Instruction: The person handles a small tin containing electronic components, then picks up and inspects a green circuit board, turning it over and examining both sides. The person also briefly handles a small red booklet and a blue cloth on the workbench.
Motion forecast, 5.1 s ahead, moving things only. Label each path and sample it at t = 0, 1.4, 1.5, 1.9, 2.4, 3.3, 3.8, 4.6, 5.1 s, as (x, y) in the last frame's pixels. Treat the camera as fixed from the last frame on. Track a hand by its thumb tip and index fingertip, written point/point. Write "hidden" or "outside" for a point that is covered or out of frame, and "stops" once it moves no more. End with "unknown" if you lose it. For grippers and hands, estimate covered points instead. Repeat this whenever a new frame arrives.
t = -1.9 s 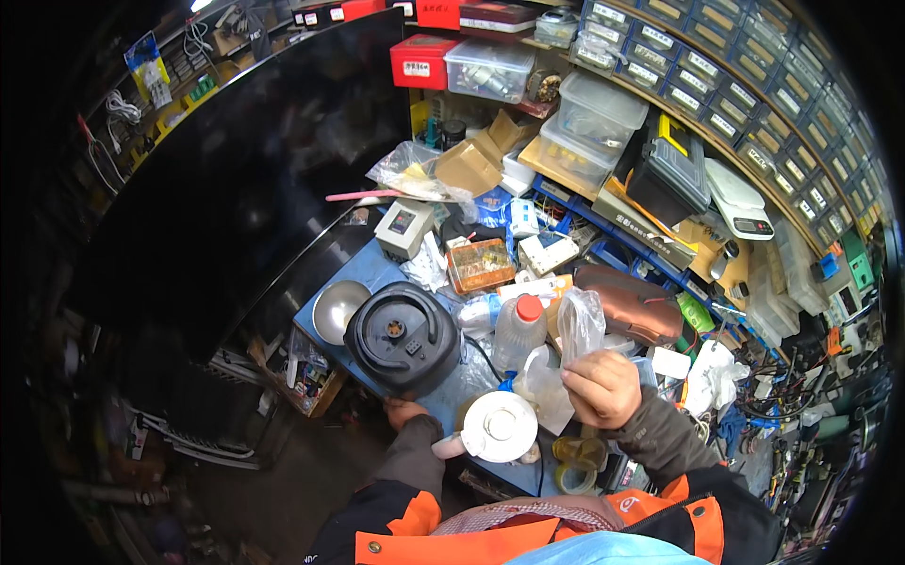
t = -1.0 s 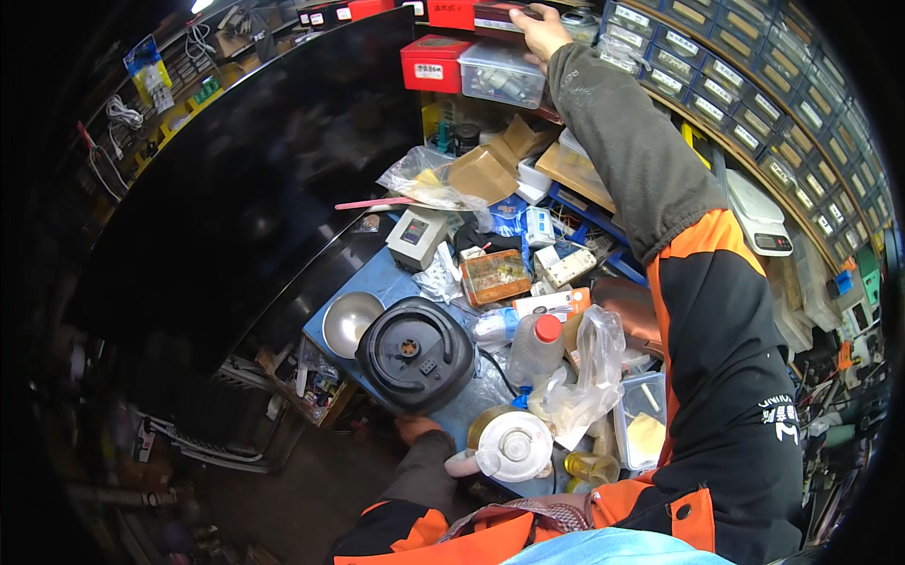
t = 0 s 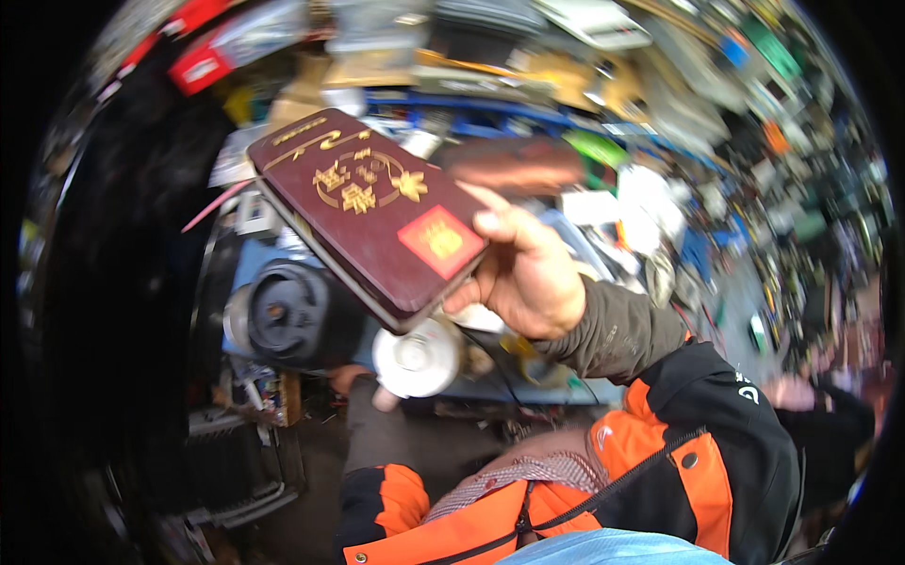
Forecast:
maroon tin lid with gold lettering: (371, 209) (734, 307) stops
rectangular tin of electronic components: (353, 261) (723, 314) stops
left hand: (318, 361)/(325, 364) (673, 388)/(694, 363) (672, 388)/(695, 364) (666, 395)/(688, 372) (661, 392)/(685, 369) (657, 392)/(676, 368) (688, 368)/(690, 351) (690, 360)/(694, 346) (691, 355)/(693, 347)
right hand: (489, 212)/(435, 187) (720, 335)/(720, 325) (724, 345)/(721, 335) (729, 357)/(732, 359) (727, 357)/(732, 358) (733, 369)/(737, 364) (734, 386)/(744, 352) (735, 379)/(738, 349) (738, 367)/(729, 356)

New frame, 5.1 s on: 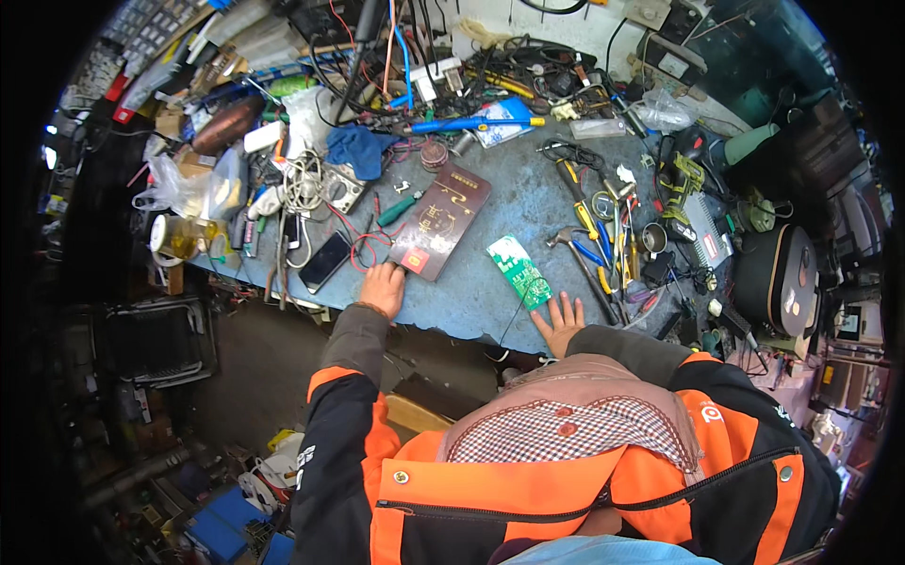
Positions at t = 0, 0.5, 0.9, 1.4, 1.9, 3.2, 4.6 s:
wooden chair with brown seat pad: (413, 415) (413, 415) (413, 415) (418, 522) (422, 517) (422, 392) (427, 363)
left hand: (401, 278)/(402, 268) (422, 464)/(414, 468) (451, 558)/(462, 559) (463, 564)/(479, 559) (439, 560)/(449, 559) (398, 424)/(378, 415) (372, 285)/(372, 279)
right hand: (547, 337)/(532, 313) (552, 348)/(534, 292) (555, 345)/(534, 286) (560, 339)/(535, 282) (559, 336)/(535, 279) (539, 356)/(535, 308) (538, 365)/(534, 319)

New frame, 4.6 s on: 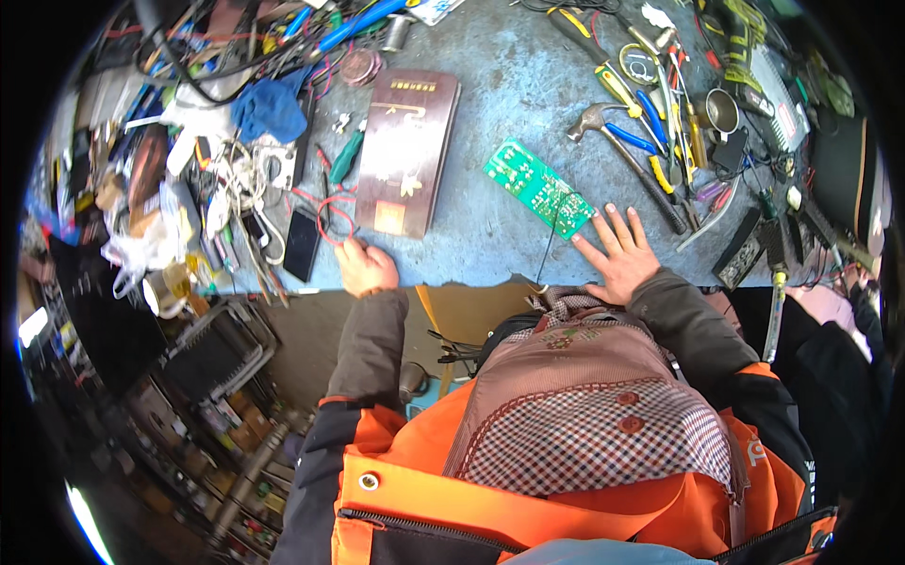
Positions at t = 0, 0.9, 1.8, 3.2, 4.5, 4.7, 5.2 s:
maroon tin lid with gold lettering: (404, 151) (404, 151) (404, 151) (321, 149) (301, 159) stops
rectangular tin of electronic components: (416, 160) (416, 160) (416, 160) (423, 222) (427, 242) stops
green circuit board: (539, 188) (539, 188) (548, 179) (525, 238) stops
small clear zip bag: hidden hidden hidden (419, 181) (399, 137) (396, 140) (352, 136)
left hand: (365, 248)/(362, 242) (450, 267)/(459, 261) (449, 162)/(423, 123) (329, 120)/(316, 97) (394, 119)/(380, 82) (419, 140)/(412, 112) (358, 103)/(356, 100)
right hand: (590, 287)/(575, 236) (602, 237)/(623, 212) (585, 208)/(607, 166) (459, 265)/(467, 257) (431, 127)/(430, 106) (435, 121)/(436, 106) (444, 163)/(446, 146)

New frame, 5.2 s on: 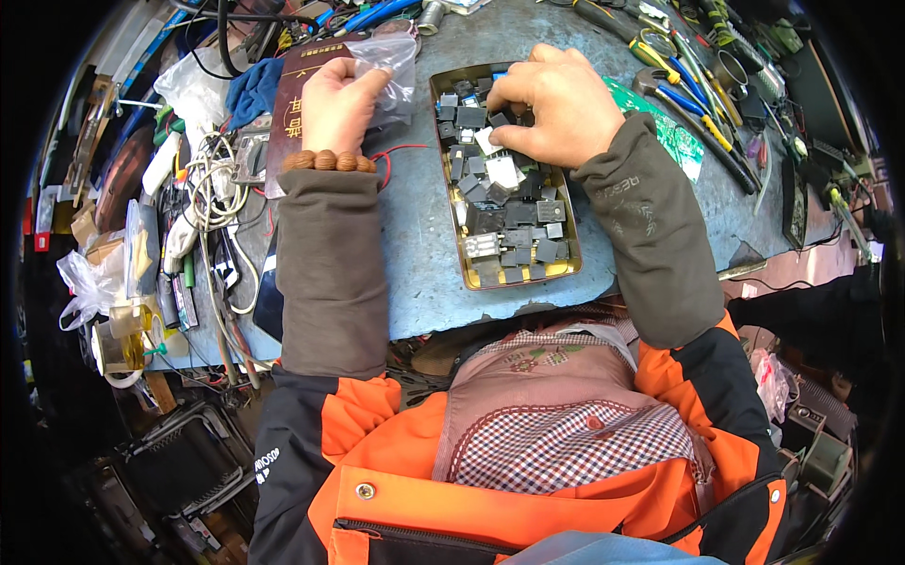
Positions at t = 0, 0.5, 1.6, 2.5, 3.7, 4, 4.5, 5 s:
small clear zip bag: (385, 78) hidden (422, 90) stops
bunch of black relays: hidden hidden (407, 46) (388, 87) (436, 103) (439, 68) (418, 67) (428, 69)
left hand: (385, 70)/(380, 74) (467, 115)/(457, 79) (412, 60)/(407, 29) (394, 57)/(396, 56) (470, 116)/(469, 93) (459, 80)/(448, 63) (438, 67)/(430, 62) (419, 61)/(423, 59)
right hand: (499, 128)/(500, 107) (512, 69)/(491, 48) (506, 76)/(492, 61) (476, 139)/(460, 120) (474, 100)/(473, 87) (502, 76)/(494, 59) (486, 219)/(475, 186) (500, 94)/(469, 51)

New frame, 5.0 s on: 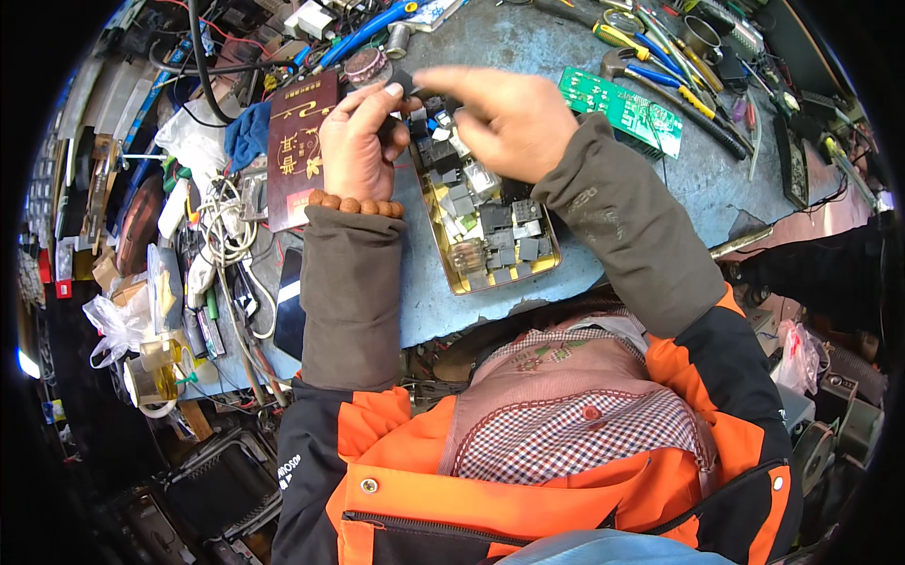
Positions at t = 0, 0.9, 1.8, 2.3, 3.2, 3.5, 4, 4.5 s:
bunch of black relays: (397, 93) (357, 115) (384, 106) (397, 93) (406, 100) (406, 95) (504, 108) (607, 137)
left hand: (386, 88)/(392, 85) (349, 93)/(358, 87) (375, 97)/(383, 80) (399, 91)/(402, 77) (401, 85)/(411, 73) (433, 103)/(432, 83) (573, 205)/(541, 68) (480, 121)/(471, 93)
right hand: (465, 106)/(426, 72) (484, 90)/(462, 75) (507, 223)/(475, 199) (485, 154)/(469, 124) (483, 193)/(476, 168) (524, 108)/(513, 75) (538, 86)/(494, 98) (614, 87)/(571, 95)

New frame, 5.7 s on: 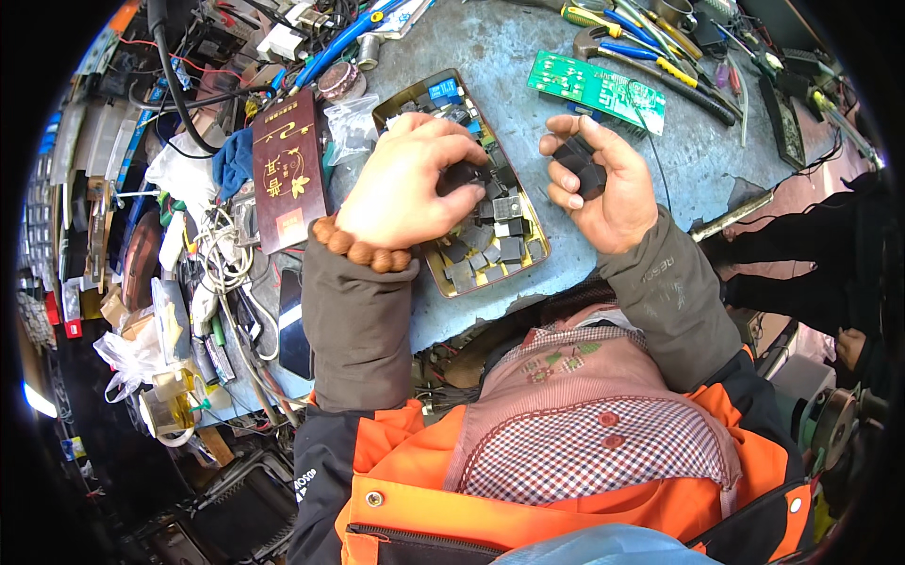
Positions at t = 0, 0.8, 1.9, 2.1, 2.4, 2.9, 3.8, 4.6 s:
left hand: (466, 193)/(472, 159) (401, 138)/(395, 108) (414, 110)/(396, 91) (429, 116)/(418, 104) (451, 142)/(441, 115) (446, 132)/(433, 116) (485, 211)/(485, 181) (457, 186)/(462, 156)
right hand: (589, 119)/(550, 124) (581, 125)/(545, 128) (576, 125)/(545, 130) stops

